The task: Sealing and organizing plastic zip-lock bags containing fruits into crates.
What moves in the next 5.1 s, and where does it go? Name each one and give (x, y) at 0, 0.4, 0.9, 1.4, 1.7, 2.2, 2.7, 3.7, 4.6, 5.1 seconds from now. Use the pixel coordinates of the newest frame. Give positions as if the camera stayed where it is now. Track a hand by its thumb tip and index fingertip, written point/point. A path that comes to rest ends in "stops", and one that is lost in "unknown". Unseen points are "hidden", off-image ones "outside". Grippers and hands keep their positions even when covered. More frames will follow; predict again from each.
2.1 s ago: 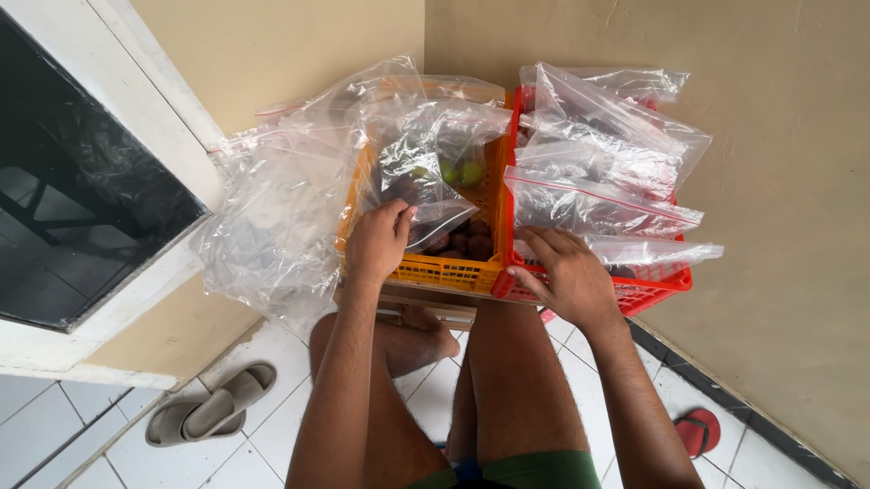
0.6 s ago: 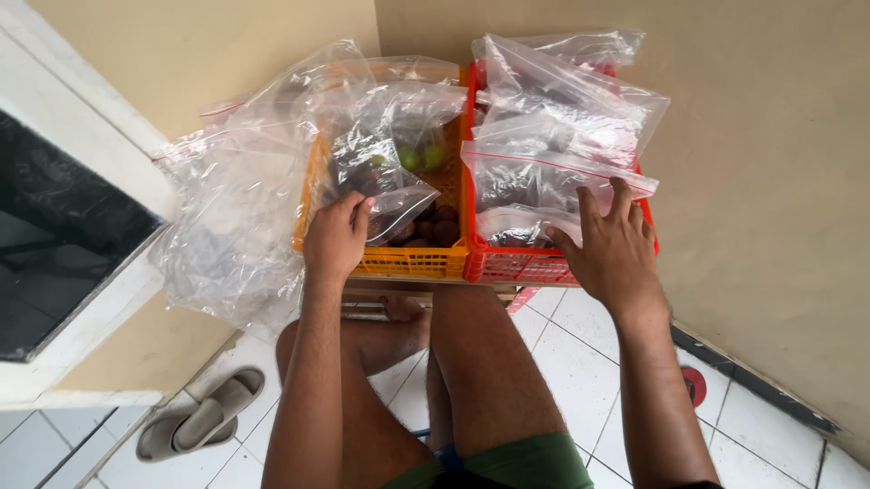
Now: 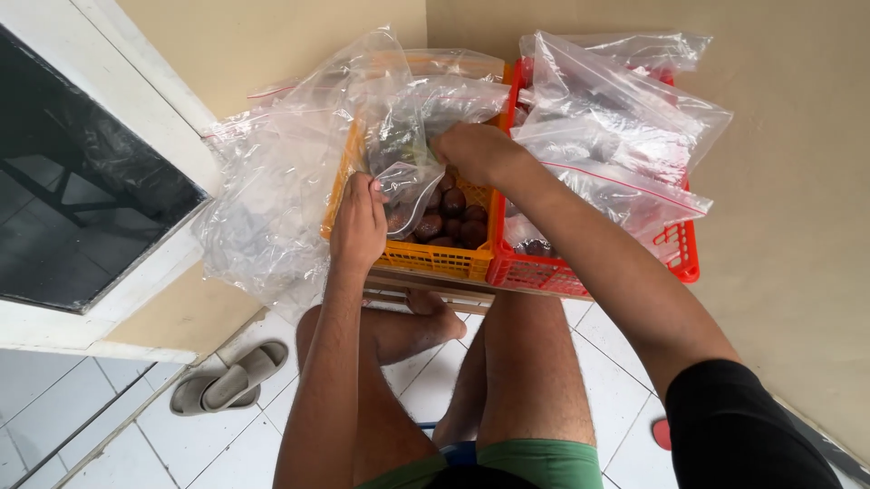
empty clear zip-lock bag: (390, 143) (392, 130) (348, 113) (264, 48) (342, 113) (357, 137) (349, 134) (338, 185) (400, 123) (378, 116)
left hand: (373, 183)/(378, 194) (372, 179)/(376, 190) (304, 134)/(320, 142) (340, 94)/(340, 97) (381, 136)/(377, 138) (339, 170)/(342, 170) (308, 194)/(291, 186) (320, 246)/(328, 249) (340, 155)/(360, 174) (289, 164)/(310, 171)
right hand: (461, 175)/(451, 166) (436, 197)/(451, 180) (435, 206)/(432, 174) (420, 130)/(416, 121) (418, 129)/(413, 106) (409, 149)/(424, 160) (419, 129)/(410, 132) (420, 123)/(412, 129) (470, 59)/(468, 59) (444, 123)/(430, 81)

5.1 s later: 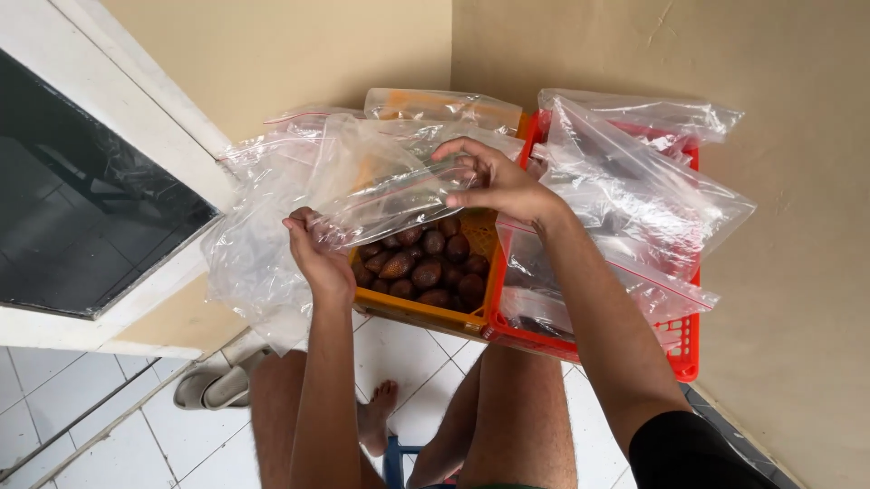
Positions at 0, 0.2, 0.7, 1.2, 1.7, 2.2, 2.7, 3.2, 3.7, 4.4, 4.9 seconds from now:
empty clear zip-lock bag: (381, 179) (377, 176) (363, 218) (427, 247) (417, 254) (409, 242) (402, 262) (374, 248) (391, 247) (397, 246) (400, 253)
left hand: (289, 218)/(311, 222) (342, 222)/(317, 213) (274, 295)/(260, 291) (353, 307)/(352, 286) (350, 309)/(338, 304) (305, 297)/(313, 262) (319, 289)/(324, 276) (293, 306)/(280, 289) (296, 300)/(277, 300) (282, 294)/(268, 295) (291, 283)/(281, 285)
right hand: (445, 198)/(435, 151) (446, 193)/(431, 153) (498, 244)/(494, 167) (517, 347)/(488, 280) (498, 303)/(494, 282) (507, 293)/(500, 258) (472, 321)/(475, 285) (485, 289)/(491, 273) (516, 265)/(522, 247) (511, 274)/(518, 244) (520, 269)/(534, 242)

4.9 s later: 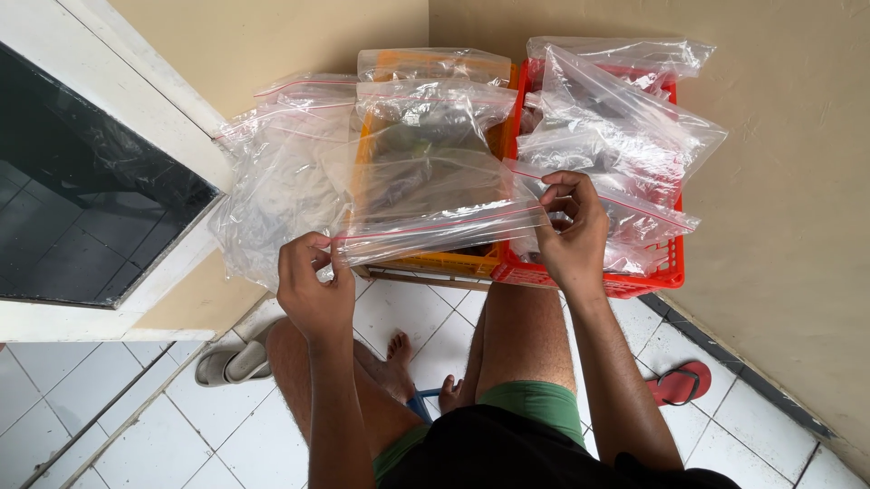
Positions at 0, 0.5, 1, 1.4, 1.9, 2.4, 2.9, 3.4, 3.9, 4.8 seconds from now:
empty clear zip-lock bag: (428, 204) (436, 218) (430, 219) (438, 233) (419, 245) (426, 208) (407, 213) (403, 238) (424, 254) (438, 147)
left hand: (331, 242)/(326, 243) (364, 252)/(358, 241) (352, 260)/(347, 251) (370, 265)/(372, 259) (326, 239)/(343, 241) (342, 245)/(353, 240) (307, 240)/(315, 232) (298, 242)/(310, 239) (325, 255)/(327, 243) (350, 279)/(301, 252)
right hand: (534, 207)/(546, 182) (518, 226)/(516, 199) (527, 226)/(521, 212) (516, 242)/(506, 237) (509, 240)/(499, 235) (523, 218)/(518, 220) (504, 220)/(501, 228) (500, 222)/(494, 218) (505, 276)/(497, 229) (645, 211)/(627, 181)

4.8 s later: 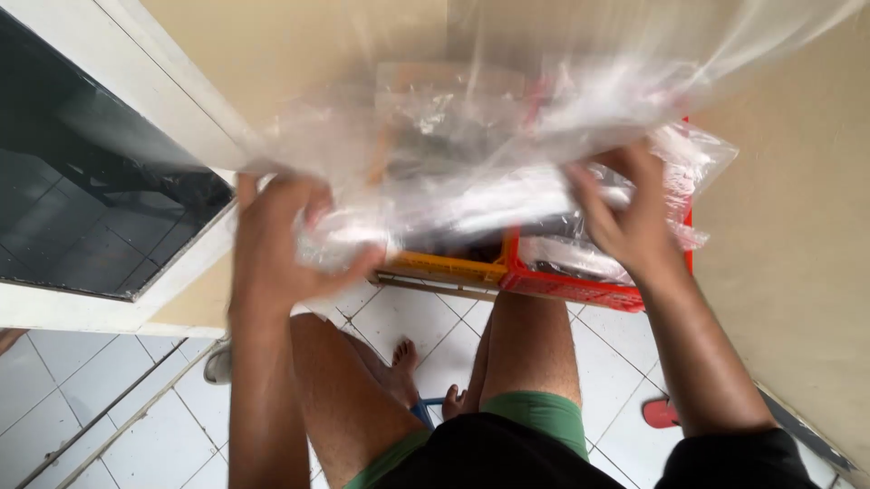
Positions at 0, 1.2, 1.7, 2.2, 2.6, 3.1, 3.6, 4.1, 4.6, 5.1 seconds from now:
empty clear zip-lock bag: (455, 149) (447, 209) (447, 196) (448, 210) (437, 238) (443, 276) (426, 262) (446, 221) (446, 236) (443, 250)
left hand: (365, 274)/(320, 245) (365, 247)/(363, 217) (372, 238)/(377, 200) (385, 252)/(374, 215) (381, 267)/(389, 250) (384, 278)/(396, 277) (358, 258)/(359, 233) (352, 250)/(360, 239) (364, 291)/(376, 290) (358, 292)/(359, 299)
right hand: (655, 218)/(637, 189) (517, 223)/(526, 186) (517, 228)/(505, 180) (514, 224)/(515, 192) (514, 232)/(498, 232) (523, 237)/(514, 245) (498, 245)/(485, 244) (530, 249)/(523, 248) (552, 223)/(543, 223) (554, 235)/(553, 224)

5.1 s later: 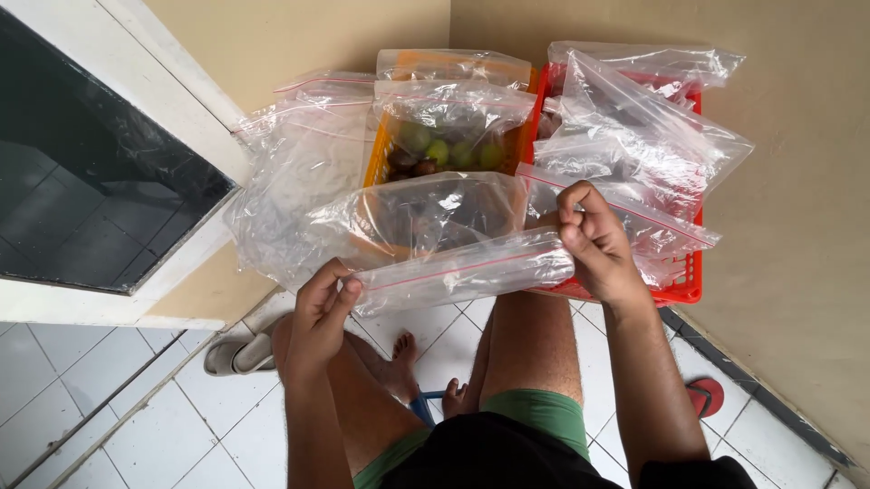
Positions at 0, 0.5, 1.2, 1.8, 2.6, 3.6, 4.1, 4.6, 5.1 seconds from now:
empty clear zip-lock bag: (442, 244) (411, 258) (447, 228) (448, 212) (469, 199) stops
left hand: (354, 287)/(355, 294) (288, 273)/(313, 272) (385, 275)/(368, 250) (350, 265)/(341, 248) (401, 205)/(398, 186) (401, 210)/(395, 198) stops
right hand: (558, 231)/(558, 220) (518, 273)/(505, 255) (531, 228)/(544, 196) (544, 227)/(540, 195) (540, 218)/(532, 177) (535, 212)/(529, 185) stops

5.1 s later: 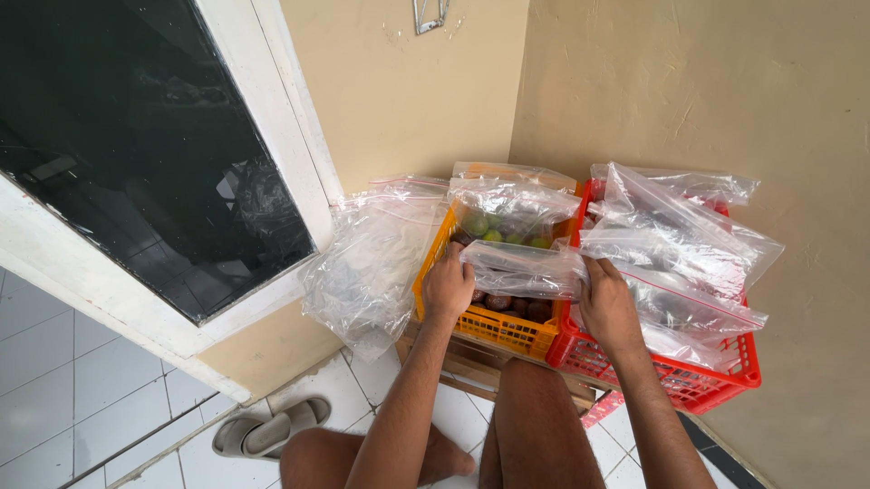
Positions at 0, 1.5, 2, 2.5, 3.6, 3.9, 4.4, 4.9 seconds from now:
empty clear zip-lock bag: (523, 268) (524, 271) (524, 271) (524, 270) (517, 328) (515, 326) (477, 319) (501, 323)
left hand: (467, 267)/(463, 256) (467, 268)/(464, 257) (467, 267)/(463, 256) (467, 266)/(464, 255) (445, 306)/(458, 299) (436, 307)/(455, 293) (383, 286)/(404, 297) (398, 304)/(418, 309)
right hand: (585, 281)/(581, 260) (586, 282)/(581, 260) (586, 283)/(580, 260) (587, 282)/(579, 260) (598, 324)/(577, 300) (595, 314)/(575, 301) (567, 338)/(564, 330) (632, 318)/(617, 321)

